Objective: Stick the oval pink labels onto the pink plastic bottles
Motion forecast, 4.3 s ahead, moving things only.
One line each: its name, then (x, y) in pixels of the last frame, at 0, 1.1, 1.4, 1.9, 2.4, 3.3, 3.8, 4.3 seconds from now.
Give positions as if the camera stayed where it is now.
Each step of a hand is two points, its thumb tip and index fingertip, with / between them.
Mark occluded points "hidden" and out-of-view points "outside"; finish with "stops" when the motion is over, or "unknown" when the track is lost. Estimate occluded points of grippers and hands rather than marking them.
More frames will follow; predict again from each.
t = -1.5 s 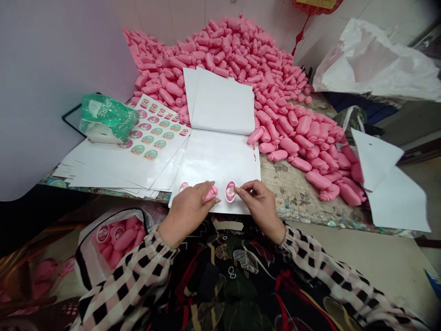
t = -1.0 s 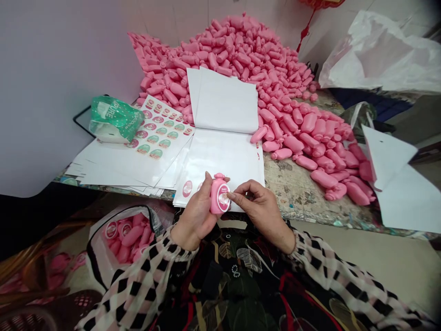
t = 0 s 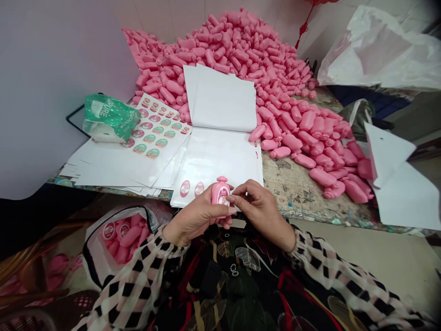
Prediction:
pink plastic bottle: (280, 153) (278, 153) (282, 152) (192, 207) (198, 198) (197, 198) (182, 203) (204, 200)
left hand: (237, 209)/(233, 194) (113, 235)/(114, 223) (177, 215)/(180, 202) (208, 207)/(205, 200) (204, 201)/(203, 187) (205, 202)/(205, 186) (181, 184)/(194, 182) (197, 180)/(215, 180)
right hand: (232, 198)/(234, 199) (279, 157)/(275, 151) (273, 158)/(274, 147) (227, 190)/(223, 186) (223, 186)/(225, 188) (217, 189)/(218, 194) (224, 185)/(228, 188) (218, 195)/(222, 198)

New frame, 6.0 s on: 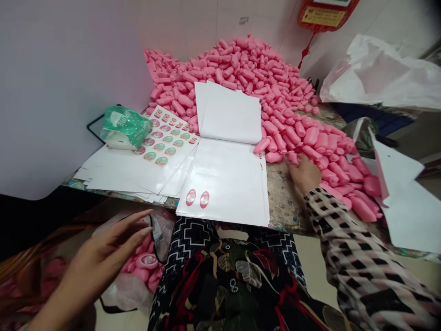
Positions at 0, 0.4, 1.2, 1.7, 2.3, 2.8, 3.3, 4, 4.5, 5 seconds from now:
pink plastic bottle: (294, 159) (211, 217) (192, 227) (192, 231) (195, 231) (199, 230) (195, 233) (212, 215) (215, 215) (217, 219)
oval pink label: (205, 200) (205, 200) (205, 200) (205, 200) (205, 200) (203, 200) (224, 190) (217, 212) (217, 211) (216, 217)
left hand: (146, 233)/(147, 215) (210, 208)/(216, 196) (197, 229)/(205, 209) (199, 230)/(207, 211) (200, 228)/(210, 209) (200, 227)/(210, 206) (200, 232)/(206, 211) (205, 189)/(221, 196) (207, 187)/(224, 193) (231, 222)/(227, 206)
right hand: (291, 162)/(297, 157) (220, 217)/(217, 202) (214, 194)/(216, 196) (214, 197)/(215, 199) (214, 199)/(214, 201) (208, 198)/(212, 201) (230, 188)/(235, 192) (223, 210)/(229, 212) (223, 211)/(227, 213) (242, 203)/(242, 193)

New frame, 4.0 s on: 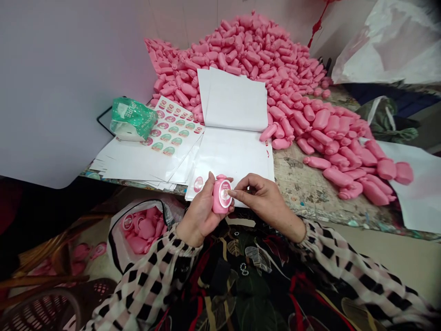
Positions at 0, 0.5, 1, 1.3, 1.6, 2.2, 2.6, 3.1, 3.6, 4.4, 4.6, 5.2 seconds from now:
pink plastic bottle: (221, 195) (223, 194) (223, 199) (228, 202) (235, 202) (167, 218) hidden hidden hidden hidden hidden hidden
pink plastic bottle: (281, 143) (281, 143) (281, 143) (281, 143) (281, 143) (281, 143) (279, 142) (226, 196) (188, 209) (202, 210) stops
oval pink label: (225, 194) (225, 194) (225, 199) (229, 206) (234, 204) (164, 221) hidden hidden hidden hidden hidden hidden
left hand: (212, 173)/(229, 180) (214, 172)/(231, 178) (239, 204)/(235, 190) (234, 193)/(237, 193) (233, 181)/(248, 193) (171, 204)/(178, 200) (149, 214)/(147, 201) (209, 192)/(228, 196) (200, 211)/(197, 203) (200, 213)/(205, 193) (201, 212)/(205, 192) (204, 211)/(208, 190)
right hand: (231, 192)/(237, 195) (231, 194)/(235, 196) (249, 186)/(249, 178) (348, 155)/(356, 157) (276, 175)/(276, 167) (263, 171)/(262, 170) (284, 149)/(277, 142) (237, 201)/(221, 187) (213, 179)/(211, 179) (208, 178)/(210, 180) (208, 179)/(209, 181) (205, 183)/(207, 185)

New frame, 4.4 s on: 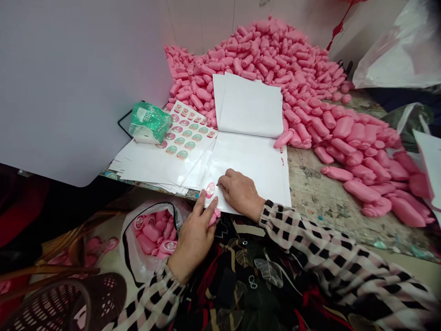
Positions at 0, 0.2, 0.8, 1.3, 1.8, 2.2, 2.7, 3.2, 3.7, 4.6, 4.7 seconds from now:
pink plastic bottle: (214, 217) (213, 218) (217, 219) (218, 218) (218, 218) (216, 221) (218, 210) (231, 205) (235, 207) (160, 228) hidden
oval pink label: (210, 189) (210, 189) (210, 190) (210, 190) (214, 189) (220, 182) (230, 197) (233, 205) (235, 209) hidden hidden
left hand: (211, 219)/(217, 199) (213, 219)/(217, 198) (215, 218)/(220, 196) (215, 219)/(220, 195) (214, 219)/(220, 197) (212, 221)/(219, 199) (207, 185)/(228, 193) (222, 180)/(236, 187) (240, 194)/(246, 192) (169, 226)/(166, 218) (161, 225)/(157, 212)
right hand: (222, 184)/(222, 187) (221, 185)/(221, 187) (218, 189)/(219, 192) (216, 186)/(217, 188) (218, 184)/(221, 186) (225, 178)/(231, 179) (239, 194)/(244, 196) (242, 204)/(246, 207) (245, 206)/(247, 209) (267, 194)/(263, 194) (265, 195)/(262, 195)

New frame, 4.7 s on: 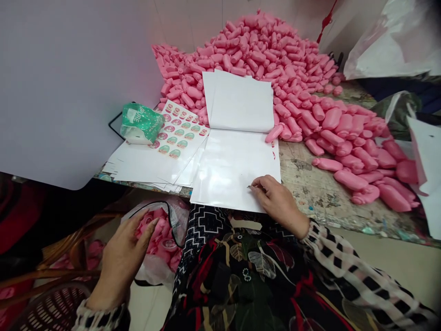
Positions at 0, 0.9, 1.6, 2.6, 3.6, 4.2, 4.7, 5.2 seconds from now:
pink plastic bottle: (274, 133) (274, 133) (274, 133) (274, 133) (274, 133) (291, 159) (294, 165) (299, 167)
white label backing sheet: (238, 167) (238, 167) (245, 150) (240, 94) (241, 98) stops
left hand: (155, 222)/(151, 210) (221, 205)/(230, 191) (212, 181)/(220, 176) (218, 89)/(226, 61) (249, 125)/(246, 115) (248, 176)/(248, 161) (248, 176)/(249, 161) (259, 169)/(259, 157)
right hand: (255, 188)/(253, 189) (245, 188)/(246, 191) (286, 172)/(281, 165) unknown

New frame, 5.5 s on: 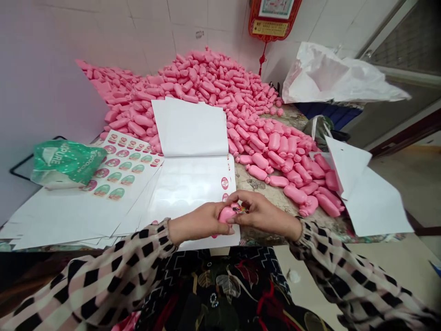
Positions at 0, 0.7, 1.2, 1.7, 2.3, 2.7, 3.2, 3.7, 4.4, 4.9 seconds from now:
pink plastic bottle: (227, 215) (224, 196) (225, 195) (225, 196) (225, 196) (225, 195) (225, 196) (200, 195) (201, 207) (202, 209)
oval pink label: (225, 183) (225, 183) (225, 183) (225, 183) (224, 182) (224, 182) (224, 181) (229, 180) (208, 206) (210, 207)
left hand: (233, 229)/(236, 217) (227, 204)/(229, 190) (230, 204)/(230, 188) (230, 205)/(230, 189) (230, 204)/(231, 189) (230, 205)/(231, 192) (231, 205)/(232, 190) (201, 180)/(214, 185) (196, 186)/(213, 193) (199, 187)/(217, 193)
right hand: (231, 217)/(226, 204) (232, 178)/(233, 180) (232, 178)/(232, 180) (231, 179)/(232, 182) (229, 180)/(232, 183) (229, 180)/(231, 183) (230, 179)/(232, 183) (234, 179)/(238, 182) (216, 202)/(220, 204) (216, 204)/(220, 205)

